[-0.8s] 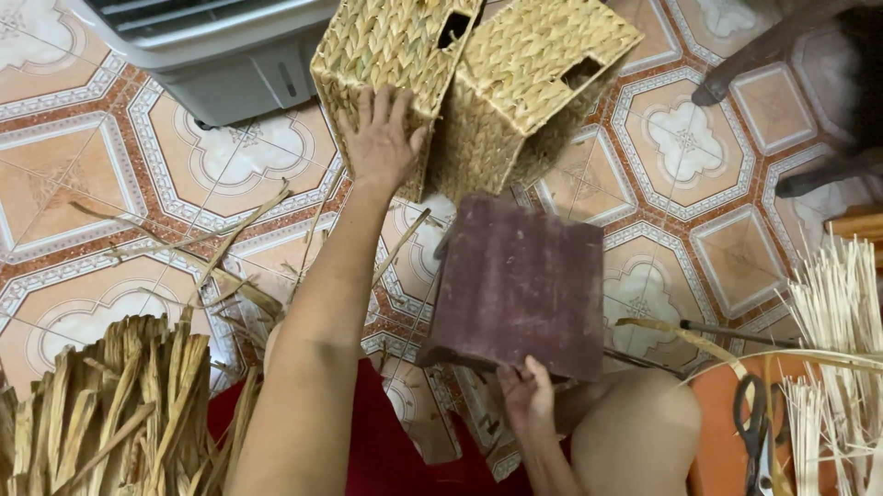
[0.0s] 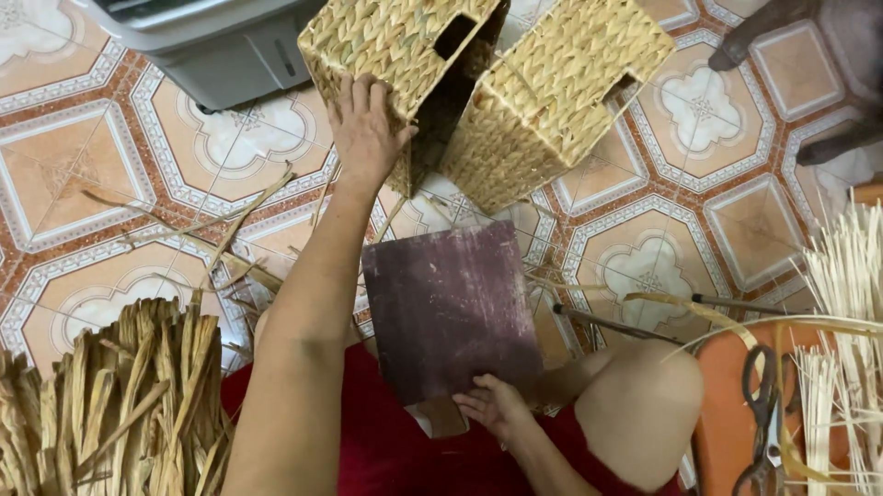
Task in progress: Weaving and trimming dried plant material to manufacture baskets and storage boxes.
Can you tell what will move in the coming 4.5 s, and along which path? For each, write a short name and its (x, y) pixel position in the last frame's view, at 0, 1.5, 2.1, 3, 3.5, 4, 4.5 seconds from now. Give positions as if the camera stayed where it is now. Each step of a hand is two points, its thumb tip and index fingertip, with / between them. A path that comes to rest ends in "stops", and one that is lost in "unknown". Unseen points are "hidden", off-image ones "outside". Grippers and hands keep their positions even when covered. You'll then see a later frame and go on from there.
purple plastic stool: (453, 311) (454, 329) stops
woven storage basket: (397, 69) (402, 84) (402, 84) (413, 103) (371, 126) (372, 116) (376, 98)
scissors with grey and yellow handles: (768, 459) (768, 459) (768, 459) (768, 459) outside (488, 255) (465, 201)
left hand: (415, 132)/(385, 86) (460, 146)/(470, 154) (368, 101)/(377, 113) (384, 121)/(385, 122) (413, 129)/(418, 132) (402, 129)/(398, 135) (404, 144)/(403, 148)
right hand: (480, 377)/(473, 379) (489, 410)/(480, 393) (516, 426)/(508, 402) outside/(765, 490) outside/(758, 486) (510, 245)/(494, 238) (479, 196)/(473, 204)

